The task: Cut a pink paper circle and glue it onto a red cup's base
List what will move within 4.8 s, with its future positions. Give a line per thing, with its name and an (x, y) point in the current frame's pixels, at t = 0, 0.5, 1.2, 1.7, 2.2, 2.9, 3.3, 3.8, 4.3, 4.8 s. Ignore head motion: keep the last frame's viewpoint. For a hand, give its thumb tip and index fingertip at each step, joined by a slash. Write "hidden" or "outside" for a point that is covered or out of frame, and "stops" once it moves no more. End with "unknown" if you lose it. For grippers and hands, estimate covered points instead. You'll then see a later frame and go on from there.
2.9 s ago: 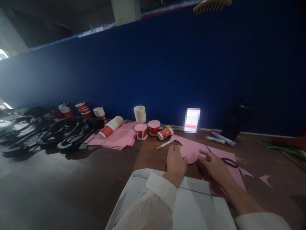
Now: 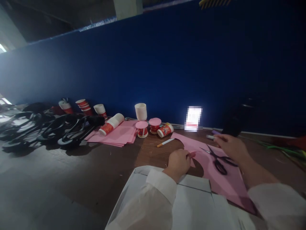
pink paper circle: (192, 157) (192, 158) (192, 151) (190, 154) (189, 157) (191, 158) (192, 157) (192, 157) (190, 154) (187, 155)
white and blue glue pen: (215, 138) (214, 138) (201, 148) (203, 150) (222, 147) (211, 150) (211, 149) (205, 149) (201, 151) (199, 154)
clear glue pen cap: (209, 137) (209, 136) (196, 145) (194, 151) (187, 147) (178, 143) stops
left hand: (190, 156)/(190, 159) (192, 155)/(190, 160) (194, 153)/(187, 145) (195, 154)/(194, 149) (180, 147)/(179, 142) (186, 159)/(188, 157) (187, 158)/(189, 156) (190, 152)/(189, 156) (185, 153)/(185, 155) (183, 155)/(183, 158)
right hand: (215, 137)/(213, 137) (218, 140)/(212, 137) (200, 147)/(200, 146) (200, 147)/(202, 156) (220, 142)/(223, 148) (210, 145)/(211, 149) (209, 144)/(212, 150) (204, 145)/(206, 150) (198, 150)/(198, 151) (196, 153)/(196, 157)

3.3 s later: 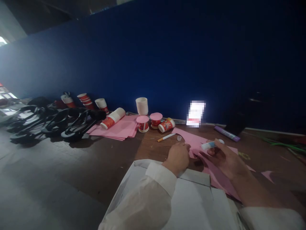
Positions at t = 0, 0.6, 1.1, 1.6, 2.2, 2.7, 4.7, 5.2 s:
pink paper circle: (192, 152) (193, 152) (191, 149) (187, 150) (179, 140) (180, 143) (180, 147) (179, 147)
white and blue glue pen: (212, 144) (207, 144) (202, 146) (200, 149) (201, 146) (205, 141) (187, 149) (186, 149)
left hand: (188, 153)/(189, 150) (190, 147)/(189, 151) (186, 147)/(185, 150) (183, 150)/(183, 152) (175, 139)/(174, 141) (179, 142)/(177, 147) (178, 150)/(180, 147) unknown
right hand: (211, 139)/(213, 145) (206, 140)/(207, 145) (199, 145)/(199, 146) (196, 148)/(197, 151) (197, 144)/(196, 145) (205, 141)/(201, 141) (182, 151)/(183, 152) (182, 152)/(185, 155)

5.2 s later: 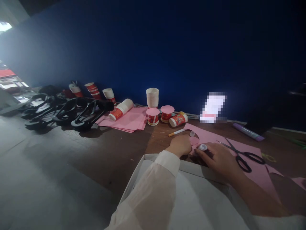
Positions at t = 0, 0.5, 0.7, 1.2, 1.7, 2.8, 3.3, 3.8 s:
pink paper circle: (194, 143) (194, 143) (193, 143) (194, 143) (198, 141) (213, 138) stops
white and blue glue pen: (203, 147) (205, 145) (203, 145) (221, 144) (219, 147) hidden hidden hidden
right hand: (197, 149)/(199, 152) (200, 145)/(200, 146) (198, 146)/(197, 147) (217, 143)/(219, 143) (214, 143)/(218, 146) (220, 143)/(220, 152) (218, 143)/(217, 148) (218, 143)/(216, 146)

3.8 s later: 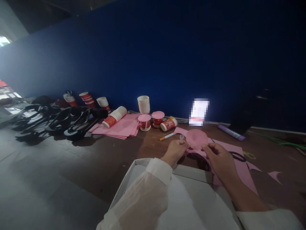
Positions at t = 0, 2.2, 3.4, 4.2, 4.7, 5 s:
pink paper circle: (197, 140) (202, 142) (197, 143) (196, 146) (183, 141) (178, 143)
left hand: (190, 143)/(191, 148) (194, 148)/(196, 152) (185, 141)/(191, 140) (196, 143)/(190, 145) (182, 138)/(183, 141) (172, 141)/(173, 138)
right hand: (203, 144)/(202, 147) (197, 142)/(196, 145) (214, 136)/(209, 145) (199, 149)/(199, 140) (213, 143)/(214, 141) (217, 145)/(216, 143)

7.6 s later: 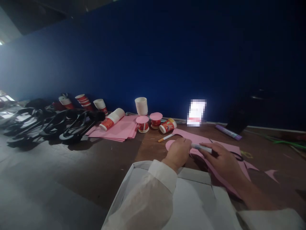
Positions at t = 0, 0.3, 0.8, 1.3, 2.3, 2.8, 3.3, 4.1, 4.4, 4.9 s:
white and blue glue pen: (202, 148) (203, 149) (208, 145) (219, 146) (243, 149) (238, 148) (238, 144) (233, 141) stops
clear glue pen cap: (193, 146) (194, 147) (200, 142) (211, 142) (234, 142) (232, 142) (228, 141) (221, 136) (218, 141) (217, 143)
red patterned paper cup: (168, 126) (168, 126) (168, 126) (168, 126) (168, 126) (168, 126) (167, 123) (170, 123) (189, 127) (191, 145)
left hand: (189, 146)/(190, 147) (190, 147)/(190, 148) (175, 141)/(176, 135) (168, 141)/(167, 140) (163, 139)/(163, 138) (166, 129)/(162, 128) (166, 125)/(164, 122) (171, 128)/(166, 121) (188, 132)/(180, 119) (197, 149)/(187, 137)
right hand: (200, 148)/(199, 145) (201, 147)/(199, 146) (211, 140)/(212, 149) unknown

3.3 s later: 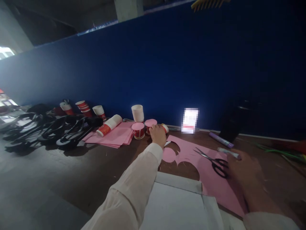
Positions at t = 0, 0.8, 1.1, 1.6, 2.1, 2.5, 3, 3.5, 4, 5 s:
white and blue glue pen: (229, 153) (224, 149) (221, 149) (220, 149) (208, 150) (211, 151) (241, 151) (220, 149) (208, 151) (207, 150)
clear glue pen cap: (220, 149) (212, 144) (210, 149) (207, 152) (196, 150) (200, 155) (205, 172) (196, 175) stops
red patterned paper cup: (162, 130) (165, 130) (181, 135) (184, 152) (188, 156) (187, 155) (185, 153) (186, 153) stops
left hand: (161, 132)/(160, 129) (166, 135)/(161, 128) (180, 140)/(173, 127) (189, 157)/(180, 144) (201, 155)/(195, 147) (204, 158)/(195, 155) (210, 176)/(199, 171) (205, 157)/(186, 141) (194, 158)/(185, 149) (195, 158)/(188, 152)
right hand: (227, 153)/(228, 151) (224, 149)/(225, 147) (221, 147)/(222, 146) (221, 144)/(218, 144) (215, 146)/(211, 144) (210, 149)/(204, 148) (238, 143)/(237, 150) (215, 147)/(213, 146) (203, 151)/(202, 149) (202, 149)/(201, 147)

